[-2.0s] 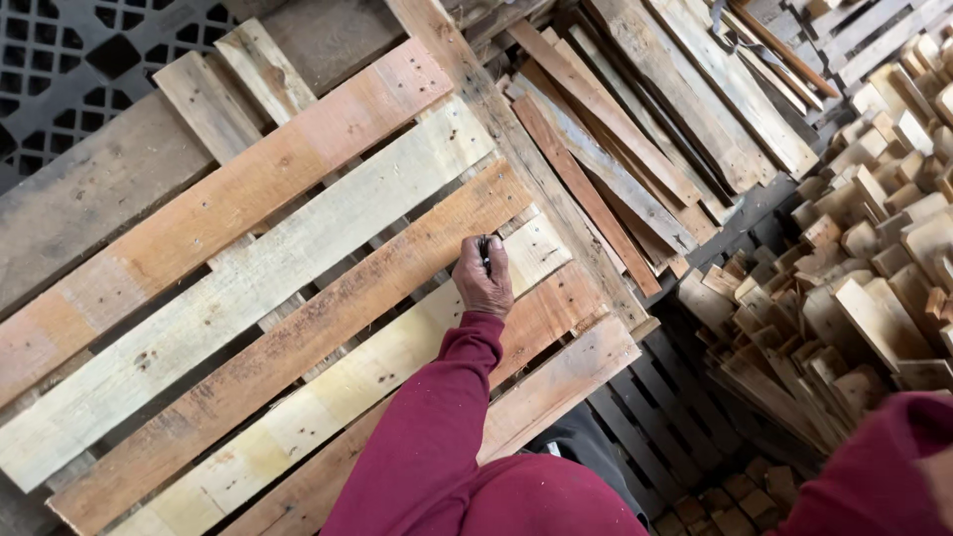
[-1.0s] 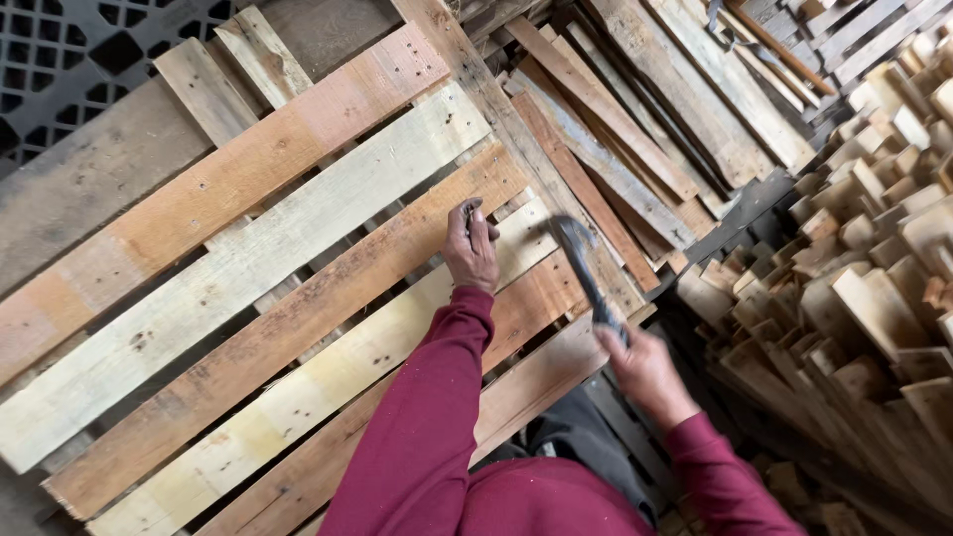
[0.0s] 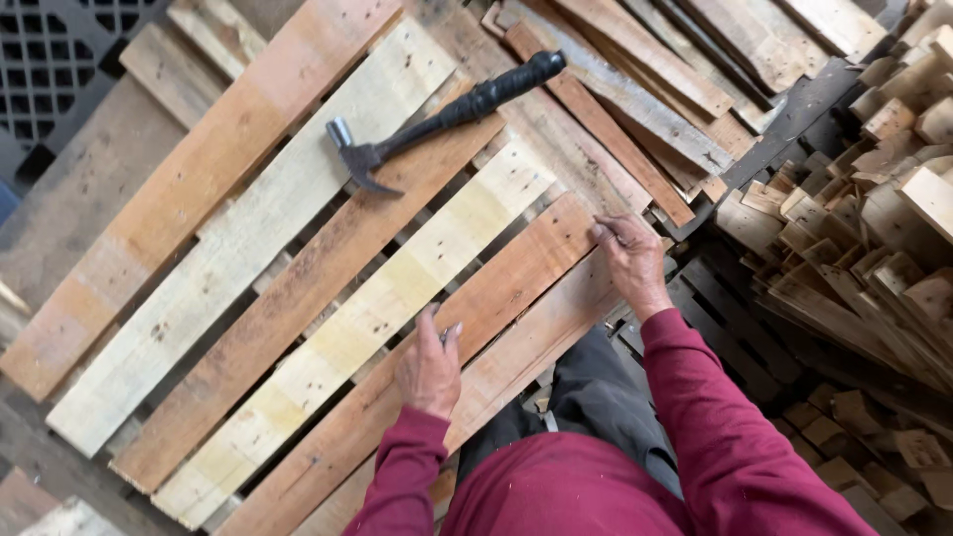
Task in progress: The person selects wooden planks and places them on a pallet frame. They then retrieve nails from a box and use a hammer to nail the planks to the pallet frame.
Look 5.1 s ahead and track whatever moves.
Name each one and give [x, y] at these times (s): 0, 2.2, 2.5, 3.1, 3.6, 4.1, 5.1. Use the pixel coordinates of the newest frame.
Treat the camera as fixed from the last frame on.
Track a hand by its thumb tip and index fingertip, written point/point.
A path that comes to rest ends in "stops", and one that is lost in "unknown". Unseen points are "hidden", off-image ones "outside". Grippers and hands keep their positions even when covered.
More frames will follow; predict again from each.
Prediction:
black-handled claw hammer: [424, 131] [424, 131] [424, 131] [424, 131] [424, 131] [424, 131] [666, 263]
handful of nails: [444, 337] hidden hidden [363, 398] [466, 331] [513, 298] [523, 217]
reddish-brown wooden plank: [410, 372] [379, 363] [379, 363] [417, 360] [411, 362] [412, 361] [379, 387]
pale pinkish wooden plank: [469, 399] [436, 395] [377, 435] [448, 397] [485, 377] [498, 343] [520, 358]
left hand: [456, 326]/[433, 303] [209, 520]/[208, 521] outside [354, 376]/[357, 377] [459, 304]/[468, 296] [515, 284]/[511, 281] [551, 202]/[549, 201]

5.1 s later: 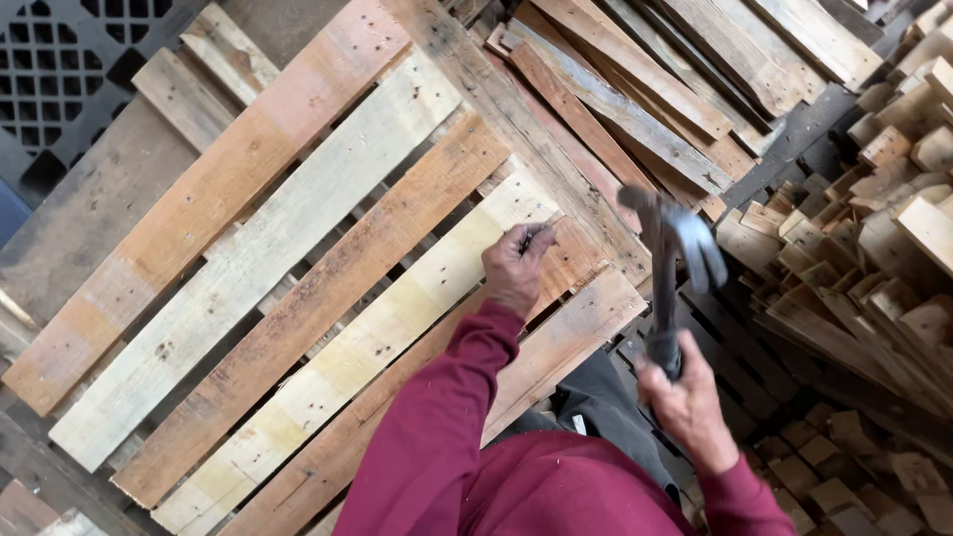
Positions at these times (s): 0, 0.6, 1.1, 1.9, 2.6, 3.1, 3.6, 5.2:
black-handled claw hammer: [666, 290] [660, 333] [818, 383] outside [612, 310] [608, 324] [611, 337] outside
handful of nails: [526, 241] [557, 238] [530, 231] [514, 222] [525, 237] [534, 274] [532, 286] [528, 254]
reddish-brown wooden plank: [380, 409] [393, 417] [405, 387] stops
left hand: [553, 228]/[551, 226] [574, 233]/[570, 222] [542, 214]/[542, 196] [525, 200]/[521, 197] [504, 202]/[527, 193] [532, 243]/[538, 238] [545, 252]/[550, 257] [540, 227]/[539, 232]
right hand: [633, 358]/[644, 352] [634, 392]/[637, 384] [661, 394]/[661, 370] [846, 429]/[756, 385] [608, 354]/[614, 373] [602, 369]/[605, 388] [603, 384]/[604, 398] [788, 480]/[723, 436]

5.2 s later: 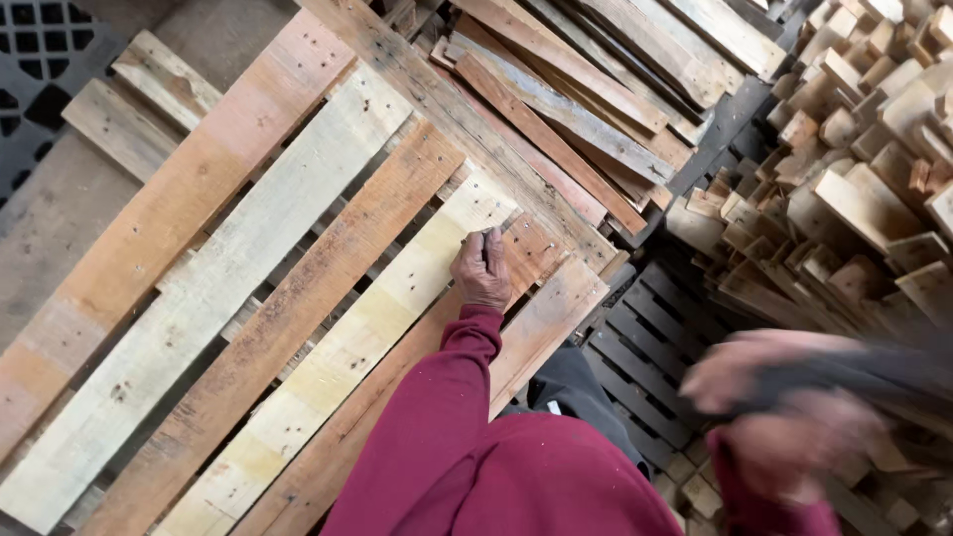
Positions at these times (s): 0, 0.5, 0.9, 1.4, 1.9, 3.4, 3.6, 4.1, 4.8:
black-handled claw hammer: [879, 380] [881, 357] [621, 299] [596, 312] [619, 345] [942, 444] [727, 353] [596, 307] [622, 359]
handful of nails: [487, 249] [481, 244] [478, 244] [498, 296] [540, 269] [513, 303] [519, 307] [481, 297] [548, 298]
left hand: [496, 221]/[495, 227] [484, 216]/[490, 232] [489, 210]/[495, 210] [502, 260]/[506, 267] [567, 258]/[564, 252] [527, 283]/[526, 275] [530, 279]/[531, 266] [491, 270]/[494, 279] [569, 292]/[566, 280]
right hand: [734, 416]/[678, 389] [797, 394]/[730, 345] [610, 360]/[609, 367] [591, 366]/[591, 372] [610, 402]/[607, 412] [854, 440]/[804, 434] [677, 385]/[666, 389] [593, 341]/[594, 345] [615, 410]/[609, 416]

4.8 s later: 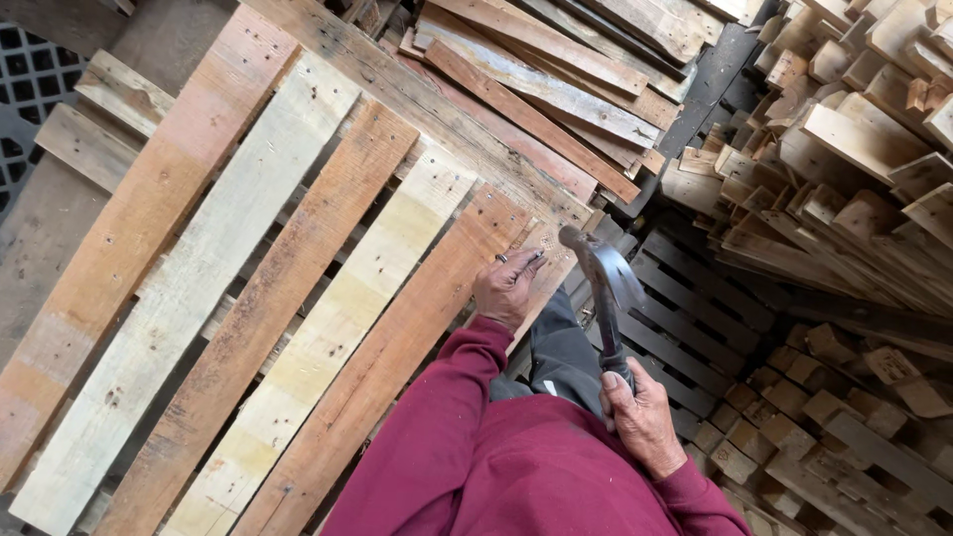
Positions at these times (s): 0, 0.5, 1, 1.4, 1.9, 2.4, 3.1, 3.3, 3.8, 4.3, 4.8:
black-handled claw hammer: [609, 320] [847, 459] [883, 422] [853, 342] [652, 309] [503, 260] [157, 335] [188, 357] [223, 366] [143, 400] [88, 419]
handful of nails: [524, 265] [486, 272] [477, 277] [477, 277] [477, 271] [366, 330] [80, 527] [32, 529] [58, 475] [58, 469] [85, 498]
left hand: [544, 257]/[540, 244] [504, 256]/[492, 231] [490, 260]/[488, 258] [488, 256]/[487, 257] [475, 243]/[485, 250] [336, 315]/[337, 302] [15, 529]/[26, 520] outside [40, 465]/[47, 460] [52, 454]/[43, 455] [60, 483]/[66, 477]
right hand: [604, 373]/[602, 381] [733, 452]/[690, 405] [806, 464]/[724, 391] [762, 390]/[716, 366] [640, 367]/[637, 384] [529, 302]/[536, 307] [215, 371]/[238, 358] [218, 381]/[258, 366] [254, 399]/[284, 390] [159, 446]/[197, 418] [111, 469]/[140, 448]

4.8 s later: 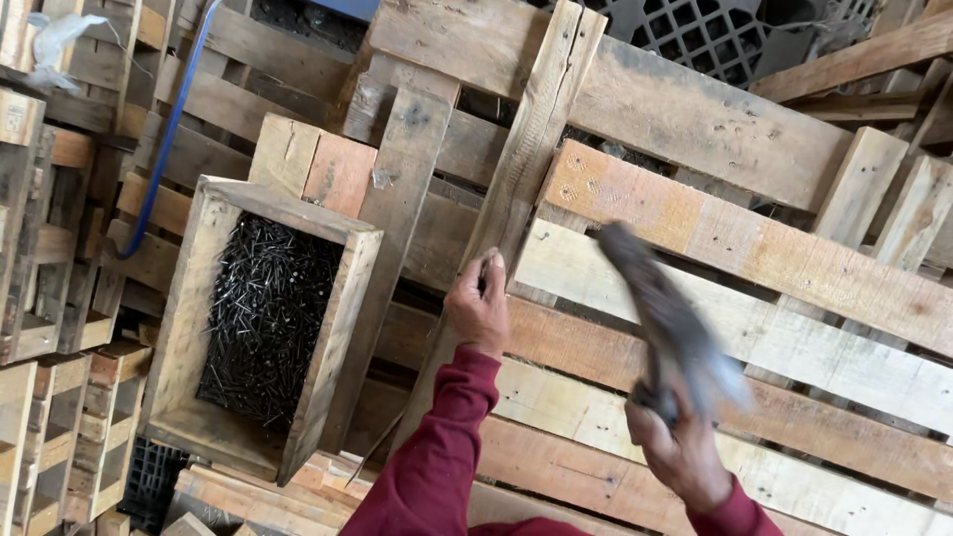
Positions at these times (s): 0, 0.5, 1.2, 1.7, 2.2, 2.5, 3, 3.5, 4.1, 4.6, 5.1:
black-handled claw hammer: [663, 350] [625, 353] [581, 355] [589, 348] [613, 342] [797, 356] [908, 403] [906, 354] [730, 282] [609, 323] [627, 331]
handful of nails: [484, 277] [492, 293] hidden hidden [487, 274] [488, 268] [489, 266] [488, 267] [451, 268] [471, 286] [501, 282]
left hand: [503, 256]/[494, 246] [518, 285]/[507, 272] [488, 289]/[482, 290] [504, 271]/[489, 286] [517, 251]/[505, 265] [519, 248]/[512, 262] [521, 243]/[503, 264] [520, 247]/[509, 257] [425, 223]/[452, 220] [461, 250]/[464, 244] [489, 249]/[499, 255]
right hand: [631, 396]/[626, 389] [620, 410]/[612, 424] [587, 419]/[591, 429] [593, 417]/[593, 420] [600, 396]/[599, 397] [719, 415]/[685, 386] [798, 380]/[760, 361] [833, 368]/[770, 368] [657, 335]/[648, 341] [595, 379]/[591, 373] [613, 384]/[611, 384]

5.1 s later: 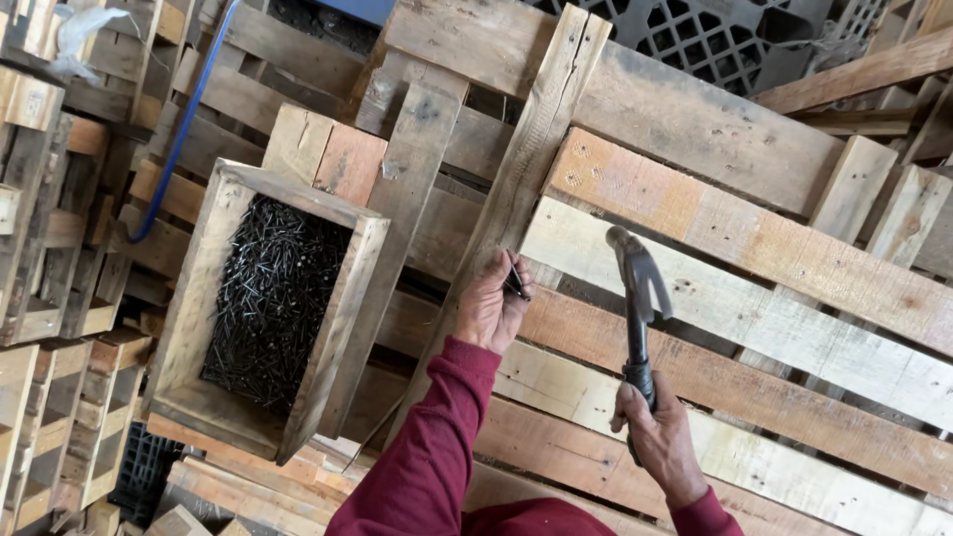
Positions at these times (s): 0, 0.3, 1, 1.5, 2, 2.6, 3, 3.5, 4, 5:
black-handled claw hammer: [636, 331] [625, 331] [842, 445] [916, 342] [891, 452] [600, 372] [613, 386] [653, 373] [665, 360] [692, 373]
handful of nails: [514, 278] [516, 245] [480, 252] [472, 245] [469, 246] [477, 301] [497, 293] [505, 293] [466, 314] [479, 312]
left hand: [503, 246]/[513, 252] [536, 230]/[531, 223] [481, 226]/[481, 224] [476, 230]/[468, 229] [469, 225]/[466, 229] [485, 262]/[486, 266] [514, 269]/[509, 261] [525, 275]/[521, 265] [485, 293]/[484, 282] [504, 301]/[502, 296]
right hand: [622, 382]/[619, 383] [622, 379]/[618, 392] [675, 396]/[655, 368] [783, 393]/[743, 388] [706, 374]/[692, 346] [606, 422]/[605, 434] [606, 437]/[610, 439] [625, 426]/[613, 411] [632, 423]/[627, 418] [656, 427]/[635, 427]

